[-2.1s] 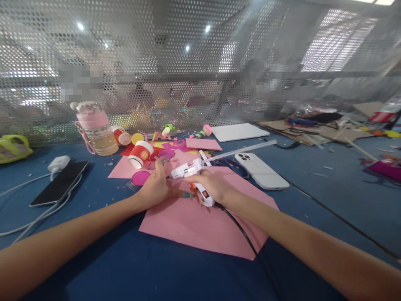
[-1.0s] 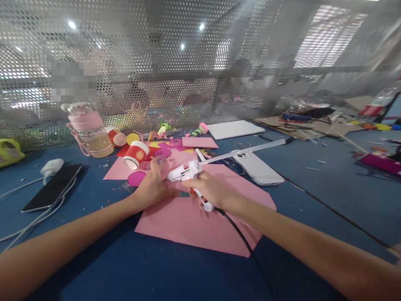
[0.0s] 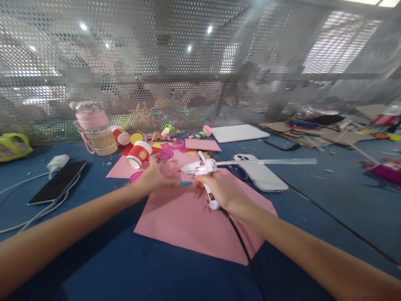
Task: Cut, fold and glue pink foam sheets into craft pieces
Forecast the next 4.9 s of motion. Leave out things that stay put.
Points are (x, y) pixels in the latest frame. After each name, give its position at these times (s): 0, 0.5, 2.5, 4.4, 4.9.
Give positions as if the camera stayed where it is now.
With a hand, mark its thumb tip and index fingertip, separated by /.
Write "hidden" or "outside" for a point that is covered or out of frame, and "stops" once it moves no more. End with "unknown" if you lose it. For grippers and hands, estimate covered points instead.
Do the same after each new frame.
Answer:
white hot glue gun: (204, 169) (187, 177) (199, 172) (185, 158) (86, 198)
left hand: (180, 179)/(165, 154) (167, 166)/(168, 166) (162, 160)/(166, 157) outside unknown
right hand: (196, 175)/(201, 185) (180, 188)/(184, 201) (188, 184)/(190, 195) (171, 182)/(170, 189) (70, 219)/(79, 203)

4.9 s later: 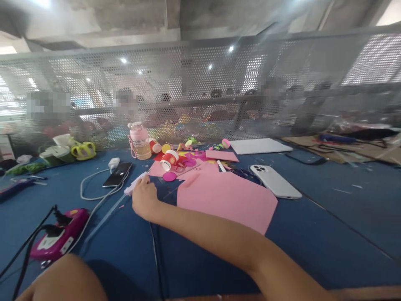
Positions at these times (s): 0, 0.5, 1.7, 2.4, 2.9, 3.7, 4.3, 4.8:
large pink foam sheet: (222, 199) (218, 201) (225, 216) (221, 216) (215, 223) (214, 218) (209, 223) (204, 227)
right hand: (139, 189)/(140, 182) (197, 182)/(190, 177) (207, 223)/(216, 221) (219, 247)/(202, 208) (207, 197)/(200, 193) (202, 166)/(207, 170) (209, 169)/(216, 178) (210, 170)/(216, 177)

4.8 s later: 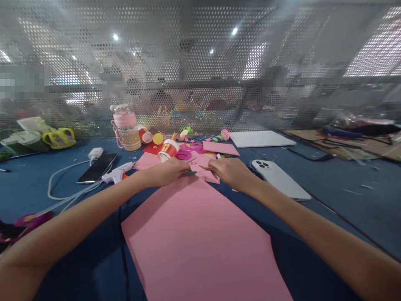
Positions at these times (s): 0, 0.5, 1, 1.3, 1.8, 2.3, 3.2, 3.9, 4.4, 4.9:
left hand: (185, 172)/(187, 177) (186, 177)/(188, 176) (185, 171)/(185, 177) (188, 172)/(187, 174) (186, 173)/(183, 178) (187, 177)/(190, 176) (191, 170)/(194, 171) (187, 174)/(188, 175) (184, 175)/(191, 174) (186, 174)/(186, 161)
right hand: (207, 167)/(214, 175) (209, 167)/(213, 175) (208, 167)/(212, 171) (209, 164)/(212, 167) (207, 165)/(212, 168) (196, 170)/(196, 175) (198, 162)/(200, 165) (196, 167)/(197, 170) (195, 170)/(192, 170) (190, 170)/(193, 174)

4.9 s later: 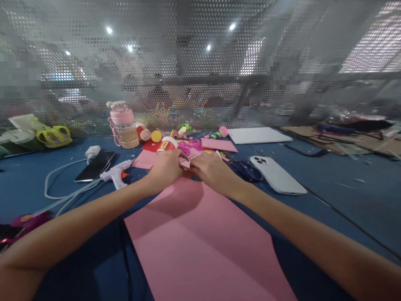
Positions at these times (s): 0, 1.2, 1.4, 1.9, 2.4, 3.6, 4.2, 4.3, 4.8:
large pink foam sheet: (200, 237) (205, 234) (205, 236) (204, 238) (206, 236) (198, 235) (204, 234) (202, 232) (205, 224)
left hand: (185, 171)/(185, 158) (182, 170)/(184, 163) (184, 173)/(185, 164) (186, 177)/(186, 165) (186, 172)/(187, 168) (186, 176)/(190, 168) (188, 176)/(189, 167) (187, 173)/(189, 167) (196, 200)/(201, 186)
right hand: (190, 167)/(192, 171) (193, 164)/(191, 170) (191, 165)/(190, 170) (190, 167)/(192, 173) (189, 166)/(192, 172) (192, 168)/(194, 174) (196, 161)/(195, 162) (208, 158)/(203, 156) (204, 226)/(212, 231)

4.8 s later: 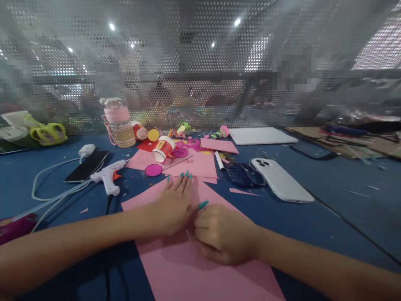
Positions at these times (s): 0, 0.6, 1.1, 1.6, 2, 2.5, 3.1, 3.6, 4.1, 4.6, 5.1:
large pink foam sheet: (197, 236) (202, 241) (202, 242) (203, 240) (204, 241) (202, 239) (194, 235) (198, 242) stops
left hand: (190, 207)/(196, 191) (206, 190)/(202, 165) (209, 183)/(198, 159) (215, 190)/(204, 162) (214, 195)/(205, 166) unknown
right hand: (195, 239)/(205, 244) (196, 234)/(209, 238) (195, 231)/(209, 238) (196, 231)/(209, 238) (198, 229)/(209, 237) (192, 187)/(190, 168) (179, 192)/(187, 162) (176, 193)/(184, 163) (175, 199)/(181, 164) stops

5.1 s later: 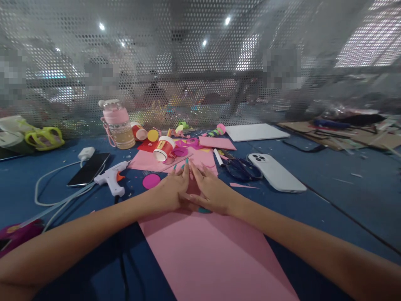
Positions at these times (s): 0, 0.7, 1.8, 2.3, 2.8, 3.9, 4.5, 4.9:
left hand: (192, 208)/(192, 167) (187, 201)/(188, 168) unknown
right hand: (183, 197)/(187, 163) (184, 199)/(193, 156) (186, 205)/(194, 160) (186, 208)/(191, 171) (187, 212)/(191, 174) (189, 212)/(192, 166) (187, 211)/(193, 163) (206, 183)/(198, 162)

